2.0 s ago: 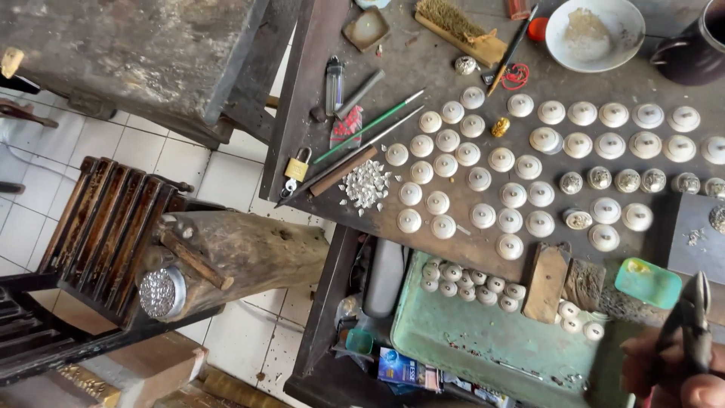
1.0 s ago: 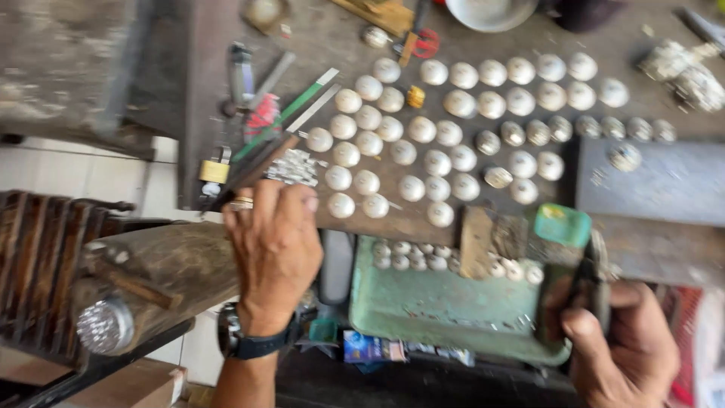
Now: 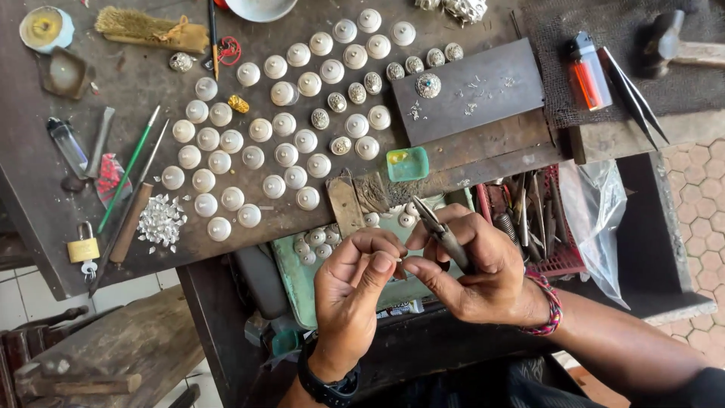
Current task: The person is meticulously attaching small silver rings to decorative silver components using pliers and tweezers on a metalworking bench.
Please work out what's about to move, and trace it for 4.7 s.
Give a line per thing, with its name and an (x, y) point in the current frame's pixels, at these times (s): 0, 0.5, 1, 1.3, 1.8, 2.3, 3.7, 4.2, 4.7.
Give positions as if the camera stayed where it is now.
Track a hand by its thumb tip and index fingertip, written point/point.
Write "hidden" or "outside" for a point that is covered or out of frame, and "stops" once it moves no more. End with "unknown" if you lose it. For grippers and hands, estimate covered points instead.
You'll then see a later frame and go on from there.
metal pliers: (446, 239) (442, 240) (446, 233) (435, 221) (405, 239) (392, 273) (395, 277) (398, 279) (433, 281)
tiny silver piece: (401, 257) (401, 254) (406, 253) (401, 249) (358, 255) (343, 251) (347, 256) (350, 257) (369, 264)
left hand: (386, 256)/(397, 261) (388, 257)/(396, 258) (401, 260)/(403, 250) (398, 258)/(399, 251) (352, 258)/(356, 261) (333, 254)/(334, 256) (336, 257)/(337, 259) (338, 258)/(340, 259) (366, 265)/(368, 273)
right hand: (409, 265)/(443, 262) (408, 262)/(440, 262) (419, 256)/(443, 254) (413, 253)/(440, 248) (421, 263)/(432, 280) (395, 283)/(388, 297) (396, 290)/(405, 298) (399, 293)/(410, 298) (410, 293)/(441, 287)

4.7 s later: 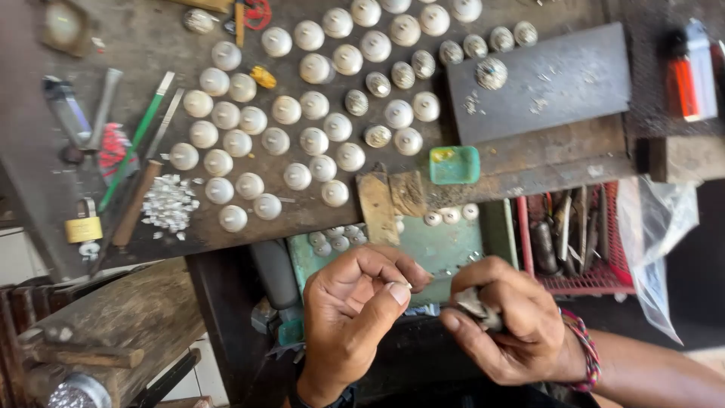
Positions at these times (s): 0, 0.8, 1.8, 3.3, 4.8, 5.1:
metal pliers: (478, 308) (492, 321) (438, 301) (514, 315) (437, 300) (436, 298)
tiny silver piece: (408, 284) (449, 289) (385, 275) (455, 297) (385, 273) (387, 272)
left hand: (404, 286)/(405, 295) (442, 287)/(443, 291) (377, 278)/(378, 279) (445, 296)/(447, 298) (374, 273)/(378, 279) (377, 274)/(377, 281)
right hand: (449, 319)/(487, 317) (455, 306)/(493, 309) (443, 321)/(432, 326) (465, 309)/(508, 317) (435, 323)/(429, 327) (434, 321)/(432, 326)

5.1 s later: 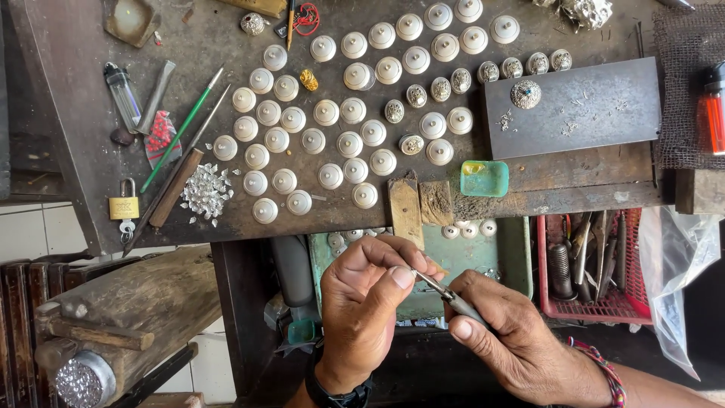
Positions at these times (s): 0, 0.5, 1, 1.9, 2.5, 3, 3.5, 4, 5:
metal pliers: (459, 303) (459, 303) (459, 304) (532, 325) (460, 309) (459, 308) (458, 306) outside outside
tiny silver piece: (413, 272) (413, 273) (413, 273) (474, 302) (418, 280) (416, 279) (414, 276) (443, 294) (449, 288)
left hand: (406, 272)/(406, 279) (408, 273)/(405, 280) (405, 274)/(405, 280) (465, 299)/(466, 304) (411, 278)/(413, 288) (411, 280)/(412, 289) (410, 278)/(411, 282) (439, 295)/(435, 300) (442, 286)/(448, 294)
right hand: (457, 323)/(451, 330) (456, 323)/(467, 330) (458, 324)/(476, 331) (478, 316)/(531, 329) (461, 331)/(455, 337) (457, 330)/(467, 333) (462, 330)/(477, 332) outside outside

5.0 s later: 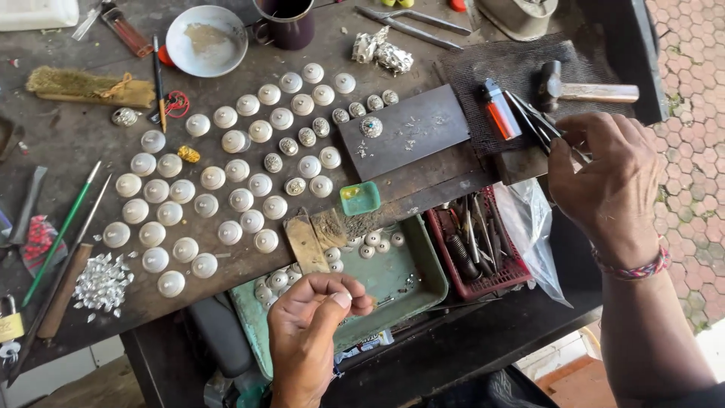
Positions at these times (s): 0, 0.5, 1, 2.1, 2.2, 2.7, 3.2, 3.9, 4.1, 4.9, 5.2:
black tweezers: (537, 125) (538, 130) (462, 218) (314, 235) (307, 231) (289, 224) stops
tiny silver piece: (349, 296) (347, 298) (305, 286) (266, 267) (259, 261) (249, 245) stops
left hand: (343, 296)/(350, 300) (339, 296)/(347, 301) (299, 288)/(309, 288) (253, 272)/(264, 270) (232, 270)/(241, 268) (229, 269)/(228, 262) stops
right hand: (561, 145)/(557, 128) (544, 149)/(546, 130) (421, 225)/(429, 206) (300, 257)/(305, 249) (291, 252)/(296, 241) (273, 244)/(279, 232) stops

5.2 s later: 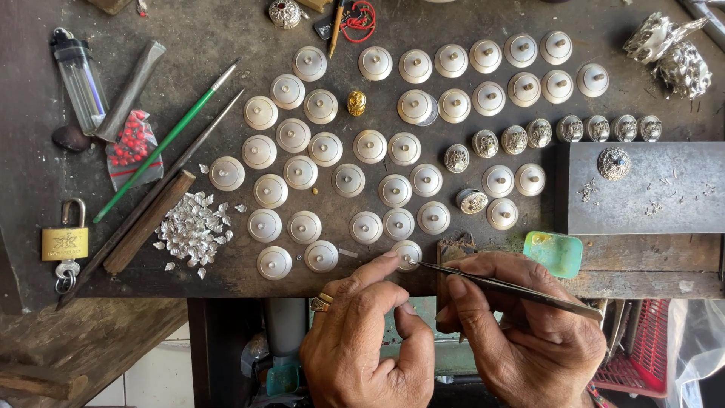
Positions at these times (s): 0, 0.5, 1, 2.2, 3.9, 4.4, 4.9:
black tweezers: (512, 289) (507, 290) (509, 297) (498, 326) outside outside outside
tiny silver piece: (413, 262) (410, 263) (415, 264) (421, 267) outside outside outside
right hand: (452, 282)/(462, 273) (449, 285)/(456, 275) (450, 288)/(461, 274) (452, 304)/(463, 289) outside outside outside

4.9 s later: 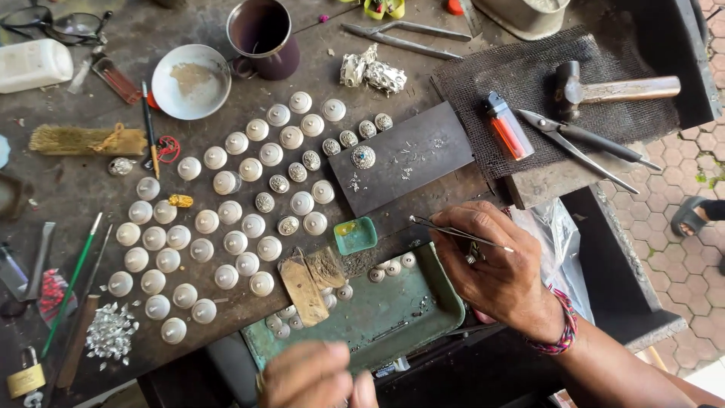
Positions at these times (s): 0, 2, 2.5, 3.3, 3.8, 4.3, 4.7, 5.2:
metal pliers: (578, 143) hidden hidden (404, 292) (427, 367) (410, 349) (367, 336) (337, 377)
black tweezers: (464, 235) hidden hidden (537, 157) stops
tiny silver piece: hidden hidden outside (232, 386) (366, 355) (350, 351) (291, 362) (273, 368)
left hand: (364, 370)/(347, 401) outside outside outside (360, 359)/(366, 353) (342, 364)/(346, 353) (279, 369)/(291, 365) (248, 383)/(252, 387)

